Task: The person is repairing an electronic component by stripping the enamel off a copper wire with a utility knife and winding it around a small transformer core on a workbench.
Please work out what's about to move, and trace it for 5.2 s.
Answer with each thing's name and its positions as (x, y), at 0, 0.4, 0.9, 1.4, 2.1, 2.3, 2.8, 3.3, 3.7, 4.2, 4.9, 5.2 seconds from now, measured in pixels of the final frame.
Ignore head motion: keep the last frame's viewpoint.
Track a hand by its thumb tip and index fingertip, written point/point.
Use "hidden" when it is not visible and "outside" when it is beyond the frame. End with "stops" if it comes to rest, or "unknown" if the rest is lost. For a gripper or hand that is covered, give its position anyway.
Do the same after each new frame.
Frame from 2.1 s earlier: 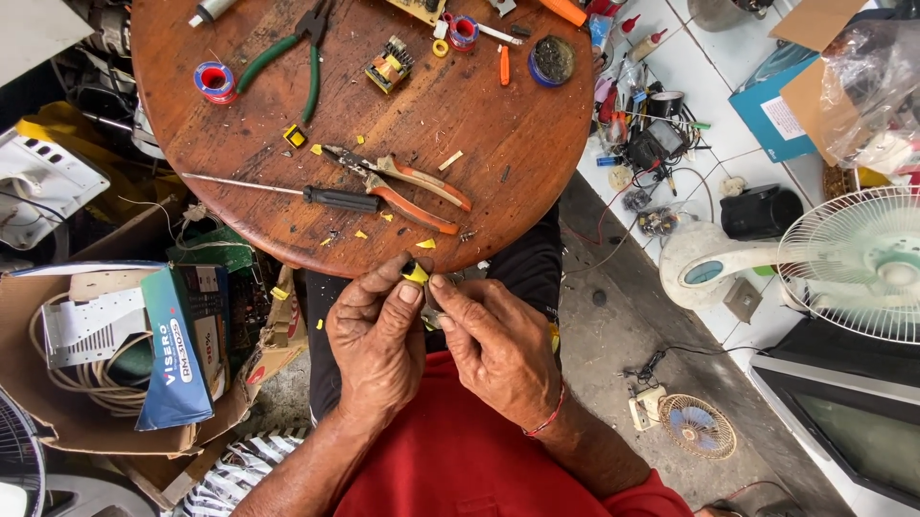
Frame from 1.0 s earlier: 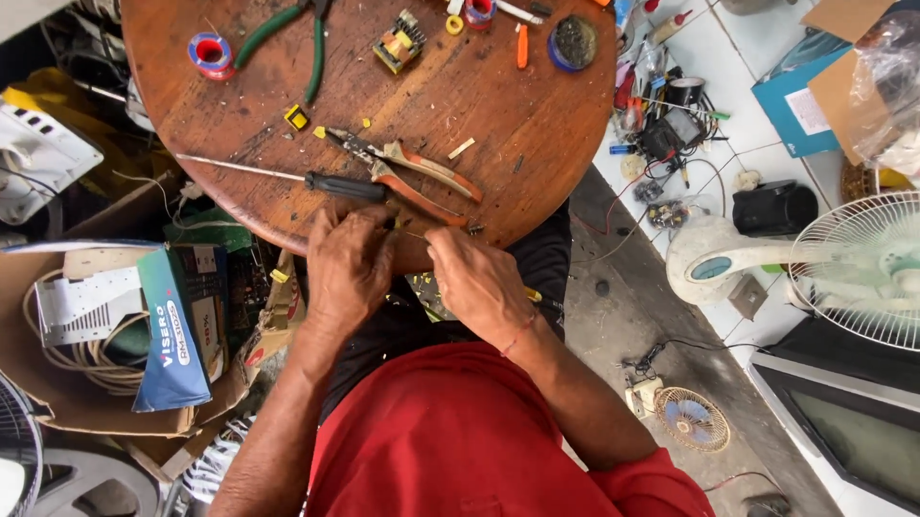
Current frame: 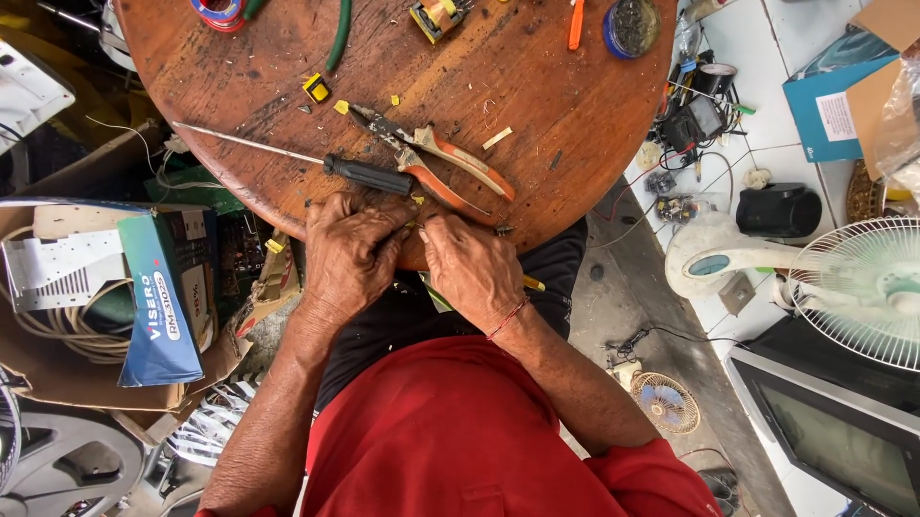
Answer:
small yellow-taped transformer core: (410, 223) (407, 220) (409, 227) (407, 226) hidden hidden hidden hidden hidden (408, 257) (432, 272) (434, 282)
yellow utility knife: (483, 260) (486, 257) (488, 259) (488, 259) (489, 259) (490, 259) (488, 260) (490, 259) (497, 258) (502, 267) (510, 281) (514, 289)
left hand: (406, 230)/(412, 213) (406, 232)/(407, 216) (402, 235)/(407, 214) (400, 233)/(406, 218) (403, 235)/(410, 219) (405, 234)/(410, 218) (407, 235)/(410, 222) (406, 236)/(409, 223) (402, 234)/(413, 226) (410, 262)/(411, 238) (436, 285)/(434, 267) (443, 291)/(427, 275)
right hand: (428, 236)/(434, 239) (432, 240)/(436, 242) (432, 240)/(439, 247) (433, 241)/(437, 245) (438, 244)/(443, 249) (435, 245)/(441, 250) (435, 244)/(442, 248) (438, 247)/(439, 244) (434, 241)/(435, 241) (430, 262)/(438, 280) (449, 277)/(460, 306) (455, 285)/(465, 304)

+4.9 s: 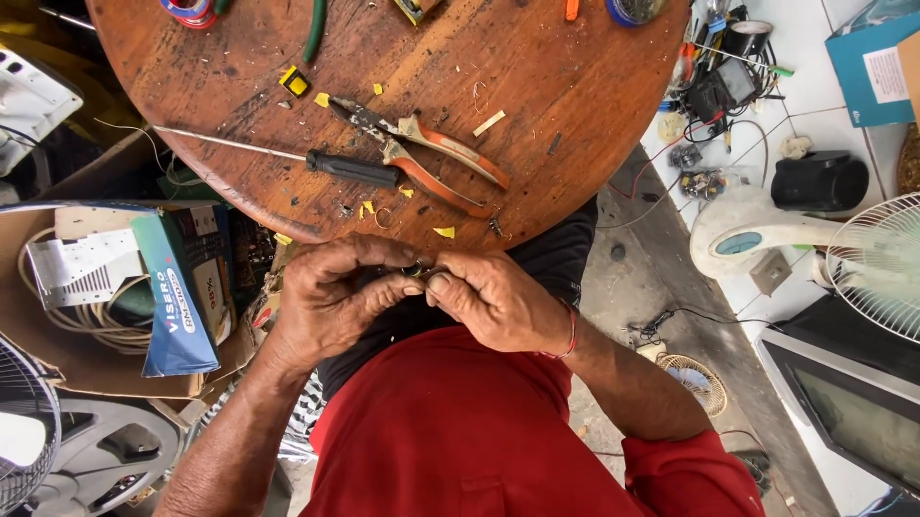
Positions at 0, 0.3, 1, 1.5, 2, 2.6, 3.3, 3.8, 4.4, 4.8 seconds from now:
small yellow-taped transformer core: (413, 270) (416, 280) (416, 279) (420, 298) (422, 292) (431, 290) (441, 299) (420, 270) (439, 282) (436, 277)
yellow utility knife: (496, 277) (498, 286) (476, 296) (484, 306) (514, 307) (496, 313) (491, 278) (497, 308) (528, 295) (498, 296)
left hand: (417, 284)/(414, 265) (426, 289)/(409, 273) (432, 291)/(416, 264) (430, 298)/(420, 277) (430, 302)/(410, 280) (440, 301)/(427, 284) (451, 313)/(449, 289) (427, 277)/(417, 273) (441, 299)/(441, 259) (439, 297)/(438, 254)
right hand: (431, 275)/(444, 304) (435, 284)/(448, 302) (449, 301)/(446, 296) (445, 305)/(450, 318) (459, 307)/(449, 314) (450, 299)/(452, 285) (468, 285)/(470, 268) (467, 306)/(471, 296) (492, 289)/(489, 276) (504, 307)/(481, 300)

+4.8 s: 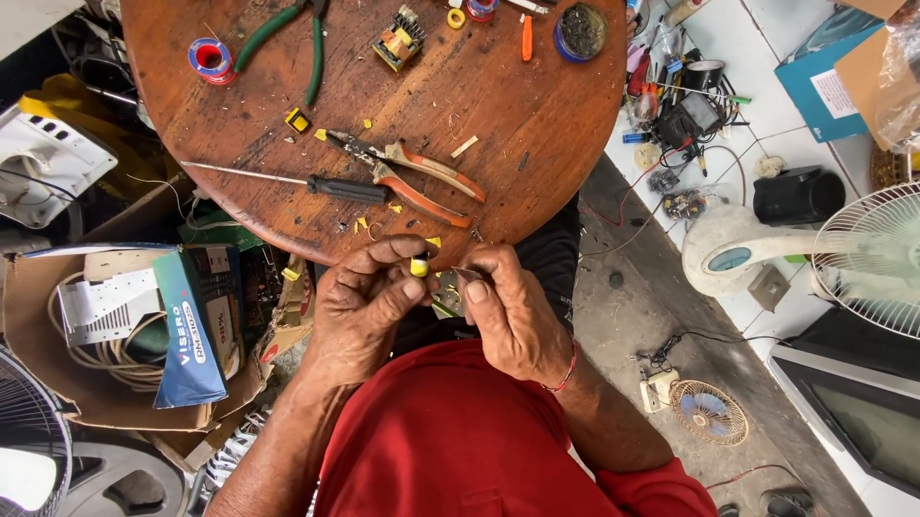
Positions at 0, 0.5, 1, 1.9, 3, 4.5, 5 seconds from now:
yellow utility knife: (471, 276) (478, 288) (485, 297) (501, 302) (497, 311) (471, 306) (471, 308)
left hand: (421, 282)/(420, 247) (414, 288)/(427, 249) (415, 285)/(420, 252) (414, 276)/(417, 242) (427, 294)/(411, 254) (429, 287)/(411, 264) (425, 287)/(410, 264)
right hand: (476, 283)/(458, 282) (458, 272)/(449, 277) (465, 277)/(460, 261) (449, 313)/(434, 275) (443, 318)/(423, 278) (444, 311)/(422, 268) (443, 312)/(433, 259)

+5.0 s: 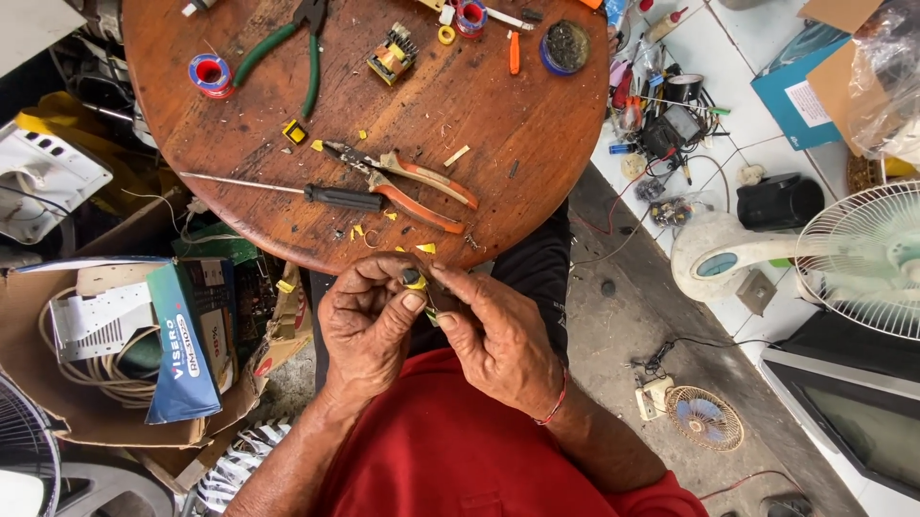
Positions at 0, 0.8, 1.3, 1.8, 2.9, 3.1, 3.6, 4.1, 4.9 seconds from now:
small yellow-taped transformer core: (414, 279) (416, 283) (423, 280) (429, 280) (442, 276) (444, 277) (423, 252) (391, 224) (389, 227)
yellow utility knife: (467, 304) (471, 306) (499, 314) (506, 320) (496, 311) (495, 309) (477, 276) (470, 254) (465, 257)
left hand: (422, 288)/(407, 266) (420, 294)/(406, 271) (428, 283)/(424, 258) (438, 297)/(423, 273) (454, 283)/(439, 257) (454, 282)/(433, 257) (425, 266)/(418, 241) (385, 232)/(389, 217) (389, 230)/(386, 221)
right hand: (440, 309)/(429, 258) (455, 296)/(426, 265) (453, 321)/(442, 269) (456, 319)/(447, 277) (472, 312)/(452, 264) (480, 302)/(453, 259) (479, 282)/(458, 251) (423, 241)/(420, 239) (413, 245)/(418, 243)

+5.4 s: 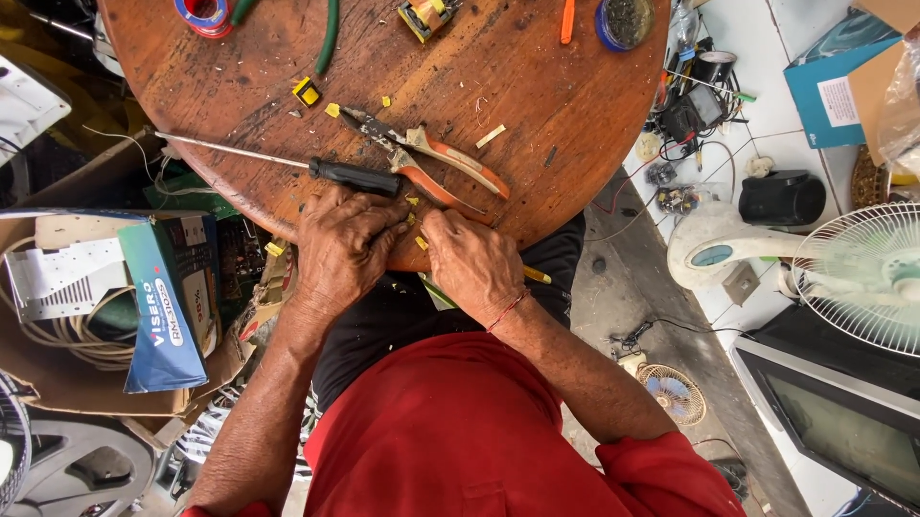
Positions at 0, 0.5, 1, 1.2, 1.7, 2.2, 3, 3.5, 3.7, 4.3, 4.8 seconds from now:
small yellow-taped transformer core: (410, 218) (410, 220) (409, 221) (403, 215) (402, 219) (400, 214) (441, 241) (446, 264) (446, 268) (469, 301) (467, 278)
yellow utility knife: (486, 253) (495, 254) (491, 251) (495, 248) (486, 249) (504, 262) (542, 308) (562, 331) (561, 338) (528, 336) (557, 350)
left hand: (407, 222)/(406, 216) (414, 226)/(411, 221) (408, 226)/(403, 222) (400, 223)/(400, 214) (400, 222)/(399, 210) (400, 224)/(398, 209) (436, 251)/(433, 221) (446, 279)/(439, 238) (448, 279)/(439, 240) (471, 311)/(459, 282) (462, 296)/(454, 241)
right hand: (433, 236)/(434, 233) (439, 238)/(437, 235) (435, 233)/(435, 232) (440, 235)/(434, 232) (431, 234)/(430, 227) (452, 248)/(443, 231) (520, 320)/(524, 244) (492, 336)/(475, 280) (491, 341)/(469, 286) (527, 338)/(487, 291) (527, 353)/(511, 288)

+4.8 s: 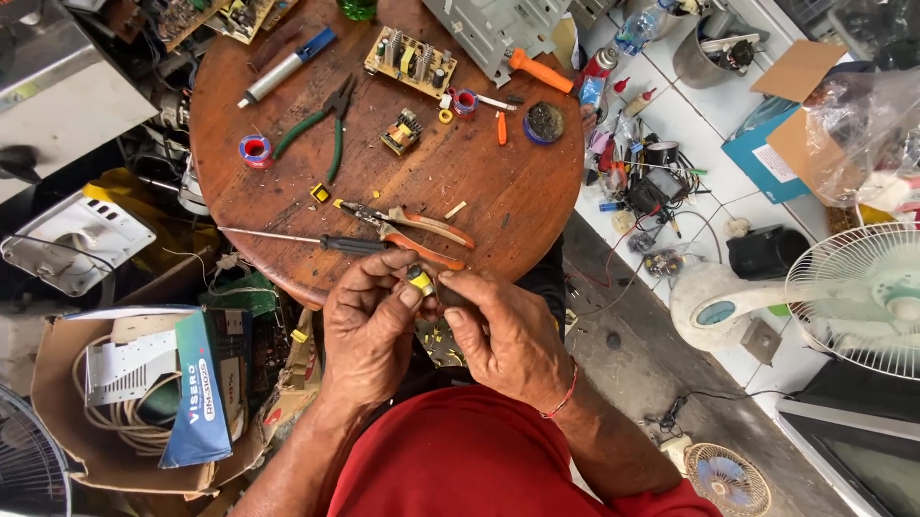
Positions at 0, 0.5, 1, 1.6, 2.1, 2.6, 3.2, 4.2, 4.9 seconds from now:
small yellow-taped transformer core: (420, 279) (418, 286) (420, 293) (415, 290) (415, 297) (401, 306) (410, 301) (419, 290) hidden
yellow utility knife: (474, 306) (496, 318) (466, 321) (486, 317) (463, 322) (460, 322) (463, 328) (479, 343) (483, 344)
left hand: (415, 289)/(410, 255) (420, 297)/(410, 273) (422, 306)/(402, 293) (416, 302)/(405, 279) (418, 311)/(403, 290) (407, 319)/(392, 297) (414, 312)/(399, 289) (416, 304)/(405, 276) (421, 297)/(435, 283)
right hand: (452, 308)/(436, 264) (438, 320)/(418, 275) (452, 327)/(434, 291) (440, 327)/(421, 283) (443, 331)/(420, 299) (465, 326)/(439, 286) (437, 335)/(418, 298) (494, 286)/(448, 276) (477, 294)/(451, 295)

